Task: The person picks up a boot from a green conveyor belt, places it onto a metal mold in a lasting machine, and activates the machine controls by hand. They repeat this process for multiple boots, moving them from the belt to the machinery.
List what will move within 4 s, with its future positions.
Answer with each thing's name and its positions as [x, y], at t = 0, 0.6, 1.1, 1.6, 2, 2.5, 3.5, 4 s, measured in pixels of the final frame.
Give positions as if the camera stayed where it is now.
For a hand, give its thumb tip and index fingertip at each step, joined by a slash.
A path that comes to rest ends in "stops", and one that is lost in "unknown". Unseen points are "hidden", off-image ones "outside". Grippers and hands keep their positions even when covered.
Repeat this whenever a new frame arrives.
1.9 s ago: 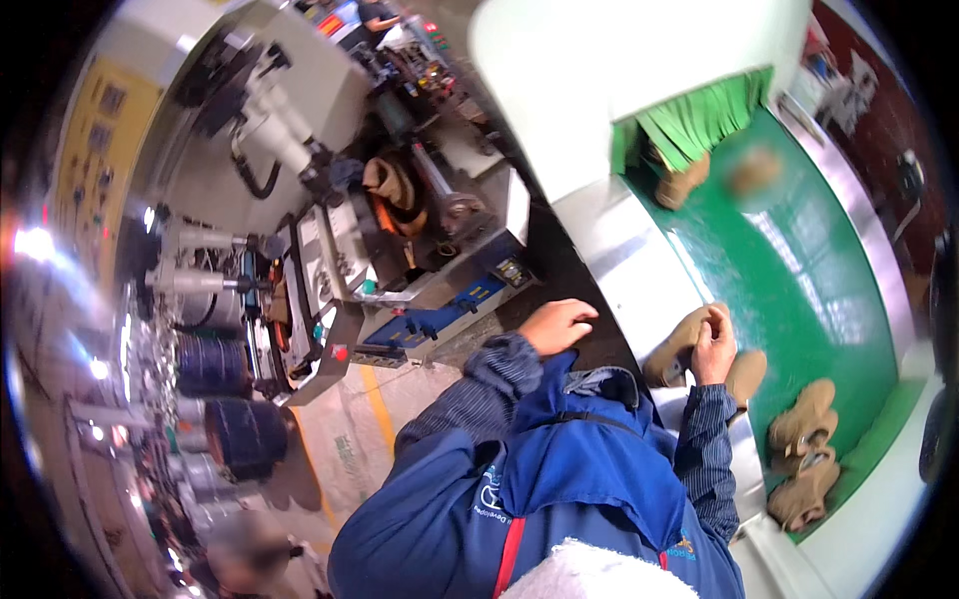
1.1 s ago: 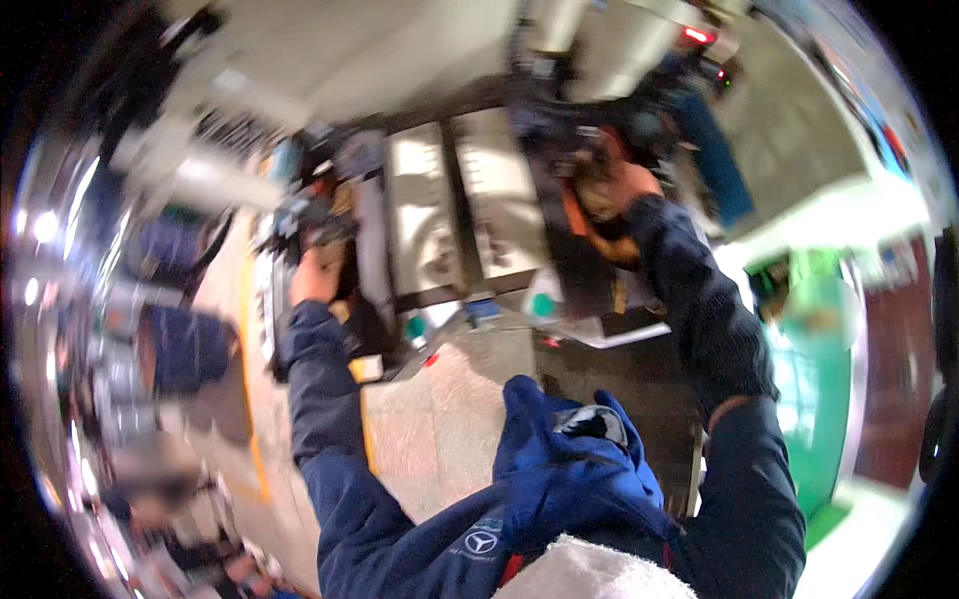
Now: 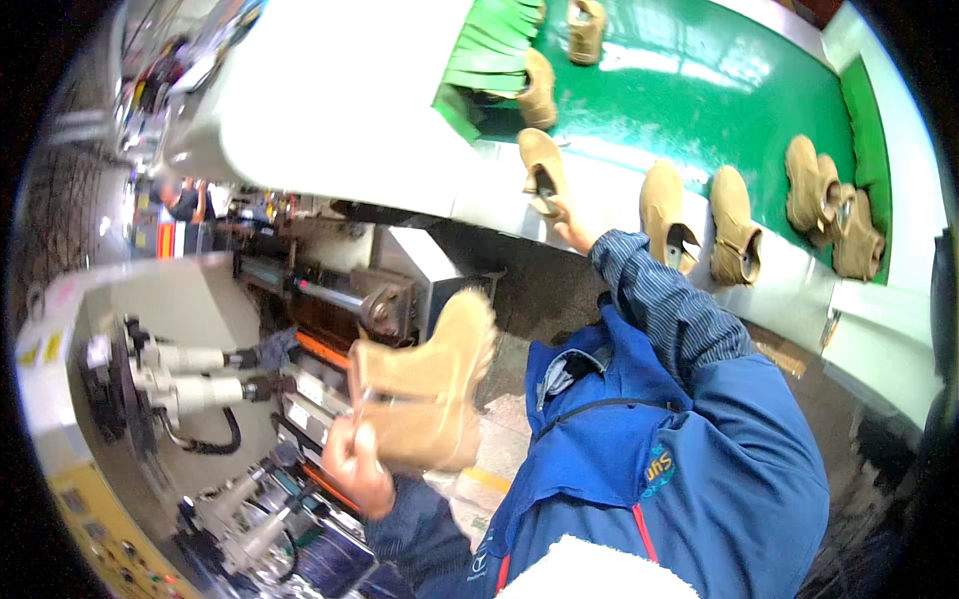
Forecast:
tan suede boot: [424, 389] [507, 175] [510, 191] stops
tan suede boot: [665, 214] [665, 214] [665, 214] [628, 218] [582, 280] [379, 534] [335, 487] [331, 485]
tan suede boot: [734, 225] [734, 225] [734, 225] [711, 204] [727, 215] [735, 179] [321, 311] [343, 309]
left hand: [359, 431]/[366, 442] [487, 194]/[474, 203] [660, 279]/[648, 256] [602, 254]/[589, 252] [539, 316]/[527, 333] [394, 568]/[393, 566] [356, 490]/[349, 497] [352, 489]/[346, 497]
right hand: [559, 223]/[556, 208] [732, 299]/[740, 277] [736, 264]/[755, 241] [719, 257]/[721, 238] [733, 261]/[736, 256] [737, 169]/[741, 159] [291, 318]/[280, 300] [345, 315]/[330, 301]

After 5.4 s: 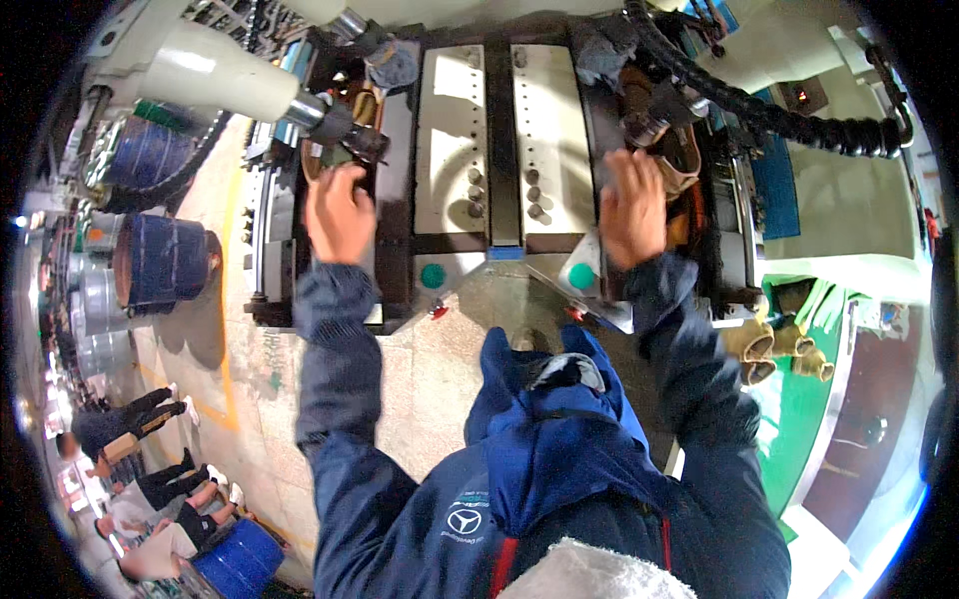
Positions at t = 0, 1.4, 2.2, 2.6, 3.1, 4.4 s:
tan suede boot: [792, 343] [792, 343] [792, 343] [796, 350] [747, 424] [740, 459]
left hand: [357, 190]/[357, 171] [475, 333]/[477, 336] [483, 374]/[483, 370] [573, 387]/[576, 378] [708, 413]/[725, 406] [794, 381]/[803, 379]
right hand: [615, 193]/[615, 161] [622, 476]/[621, 478] [730, 381]/[740, 374] [770, 347]/[772, 345] [711, 431]/[709, 429] [710, 465]/[710, 462]

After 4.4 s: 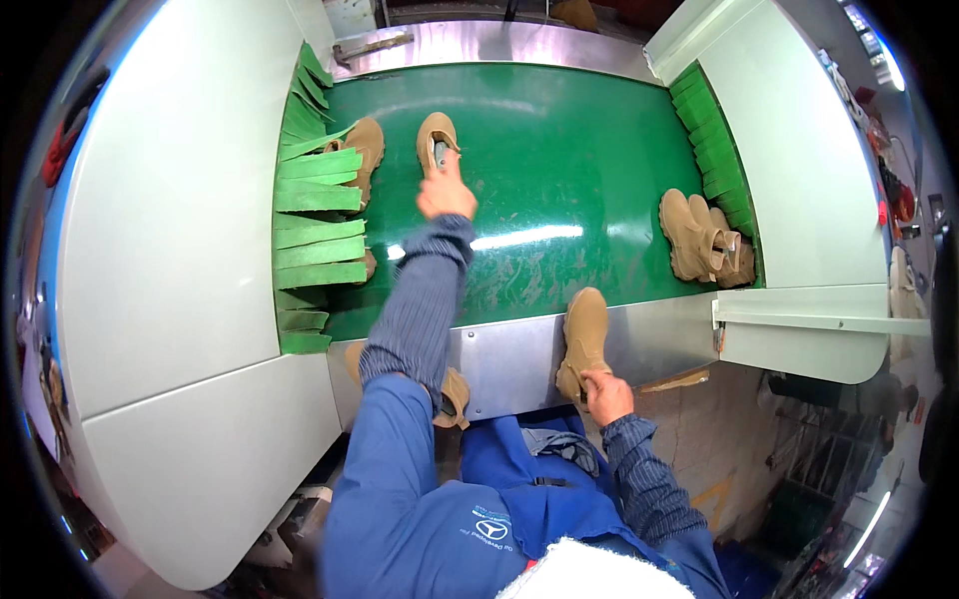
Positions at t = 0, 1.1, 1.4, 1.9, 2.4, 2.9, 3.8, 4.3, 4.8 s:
tan suede boot: [437, 147] [506, 353] stops
tan suede boot: [360, 154] [360, 154] [359, 165] [391, 201] [428, 243] [429, 239] [402, 241] stops
left hand: [459, 191]/[453, 168] [405, 180]/[398, 153] [347, 200]/[318, 180] [406, 218]/[397, 220] [411, 288]/[407, 272] [430, 268]/[425, 267] [425, 384]/[417, 373] [446, 442]/[436, 432] outside
right hand: [590, 381]/[588, 374] [543, 388]/[539, 376] [541, 394]/[539, 384] [542, 385]/[549, 387] [517, 332]/[516, 324] [442, 260]/[446, 249] [452, 317]/[445, 305] [545, 417]/[536, 409] outside

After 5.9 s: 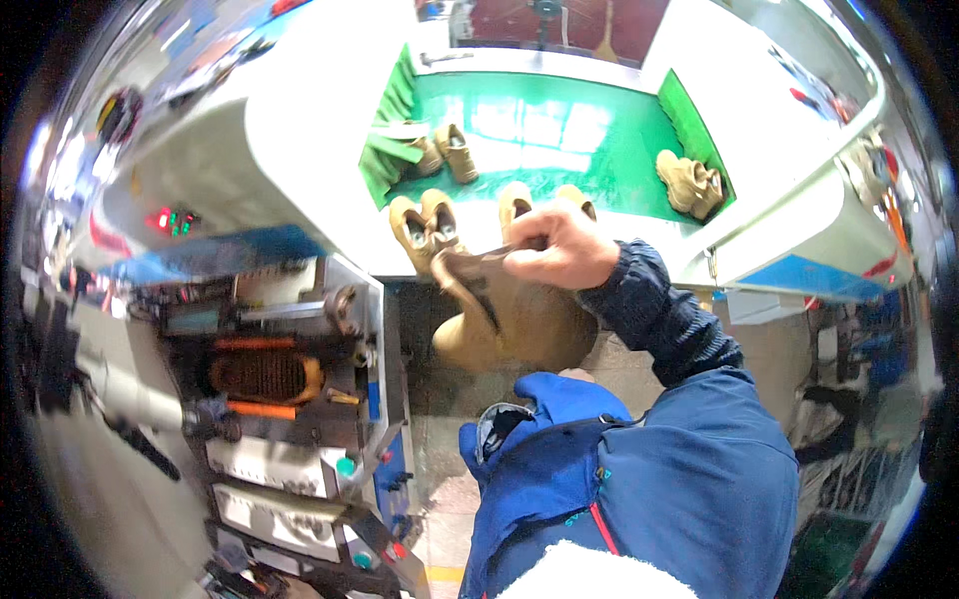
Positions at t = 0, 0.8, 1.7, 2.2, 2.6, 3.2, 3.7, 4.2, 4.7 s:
tan suede boot: hidden [492, 358] [640, 173] [632, 172] [627, 132] [671, 143] [676, 129] stops
tan suede boot: [509, 311] [661, 173] [686, 158] [667, 144] [651, 101] [680, 122] [672, 97] hidden hidden
tan suede boot: [574, 205] [574, 205] [574, 205] [574, 205] [574, 205] [574, 205] [574, 205] [559, 217] [540, 198]
left hand: [344, 549]/[337, 545] [402, 370]/[414, 398] [643, 227]/[645, 214] [548, 290]/[547, 284] [533, 249]/[530, 243] [527, 255]/[514, 246] [518, 231]/[515, 221] [522, 247]/[521, 227] [473, 426]/[461, 423]
right hand: [516, 257]/[532, 256] [664, 209]/[667, 204] [666, 198]/[673, 193] [647, 165]/[650, 170] [648, 120]/[650, 125] [687, 141]/[691, 142] [602, 225]/[597, 224] [570, 255]/[578, 250] [511, 234]/[503, 220]

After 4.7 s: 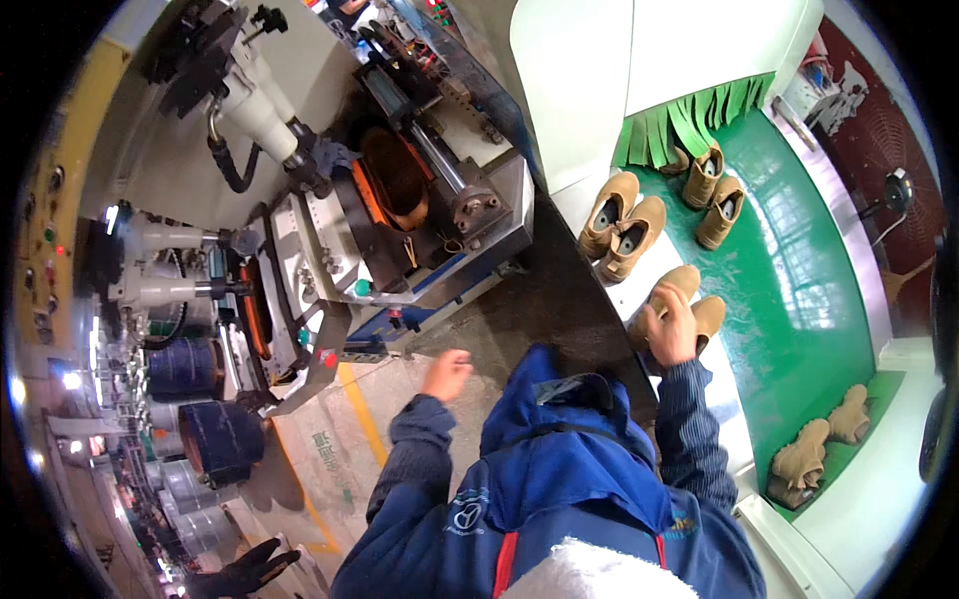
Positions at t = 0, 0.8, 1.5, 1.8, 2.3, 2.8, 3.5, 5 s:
tan suede boot: [704, 319] [698, 330] [700, 334] [697, 333] [647, 286] [397, 196] [399, 179] [369, 165]
tan suede boot: [668, 299] [674, 303] [553, 328] [317, 377] [243, 327] [261, 309] [258, 296] [240, 306]
left hand: [468, 367]/[467, 355] [624, 346]/[640, 324] [499, 348]/[492, 357] [299, 427]/[300, 423] [228, 337]/[232, 342] [267, 321]/[257, 321] [266, 323]/[256, 317] [431, 401]/[432, 402]
right hand: [653, 311]/[663, 294] [658, 368]/[668, 360] [682, 378]/[691, 374] [699, 350]/[707, 345] [687, 309]/[686, 277] [376, 142]/[393, 131] [396, 178]/[401, 169] [409, 222]/[405, 195]

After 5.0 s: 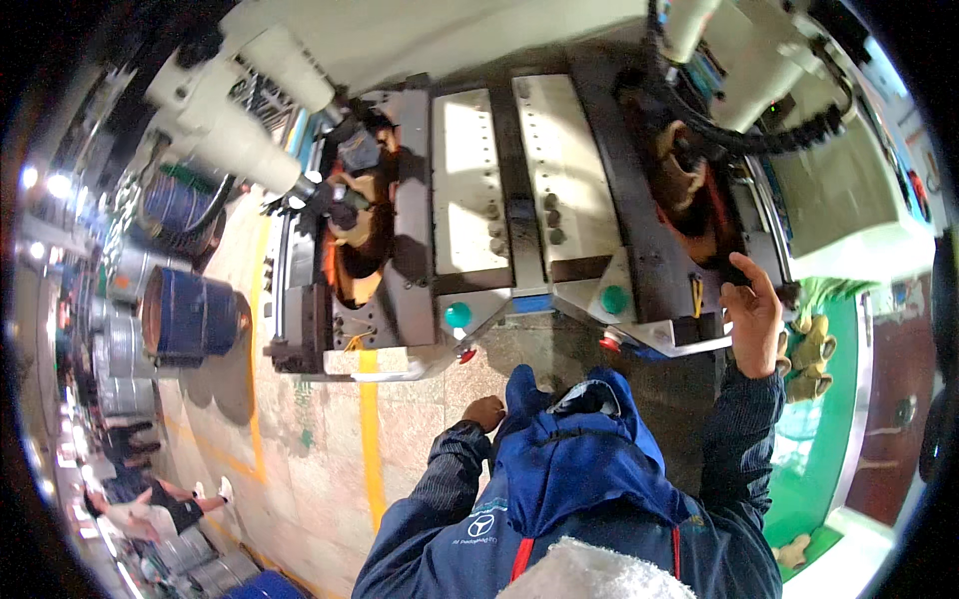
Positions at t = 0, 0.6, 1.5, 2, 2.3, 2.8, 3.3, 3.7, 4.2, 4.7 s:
tan suede boot: [809, 383] [809, 383] [782, 436] [764, 457] stops
tan suede boot: [814, 344] [814, 344] [814, 344] [814, 344] [816, 344] [796, 405] stops
tan suede boot: hidden [804, 324] [804, 324] [804, 324] [804, 324] [804, 323] [796, 379] [758, 405] [753, 401] [754, 419]
left hand: [501, 413]/[497, 412] [502, 407]/[504, 413] [770, 353]/[772, 348] [763, 287]/[763, 274] [763, 294]/[764, 280] [801, 310]/[798, 303] [801, 391]/[796, 385] [757, 426]/[755, 424] [764, 400]/[763, 395] [753, 421]/[755, 418]
right hand: [730, 287]/[737, 256] [775, 388]/[775, 380] [783, 453]/[782, 456] [785, 440]/[796, 431] [799, 368]/[808, 363] [782, 435]/[785, 435] [771, 408]/[778, 408] [732, 420]/[734, 416] [735, 417]/[728, 417] [768, 464]/[782, 461]

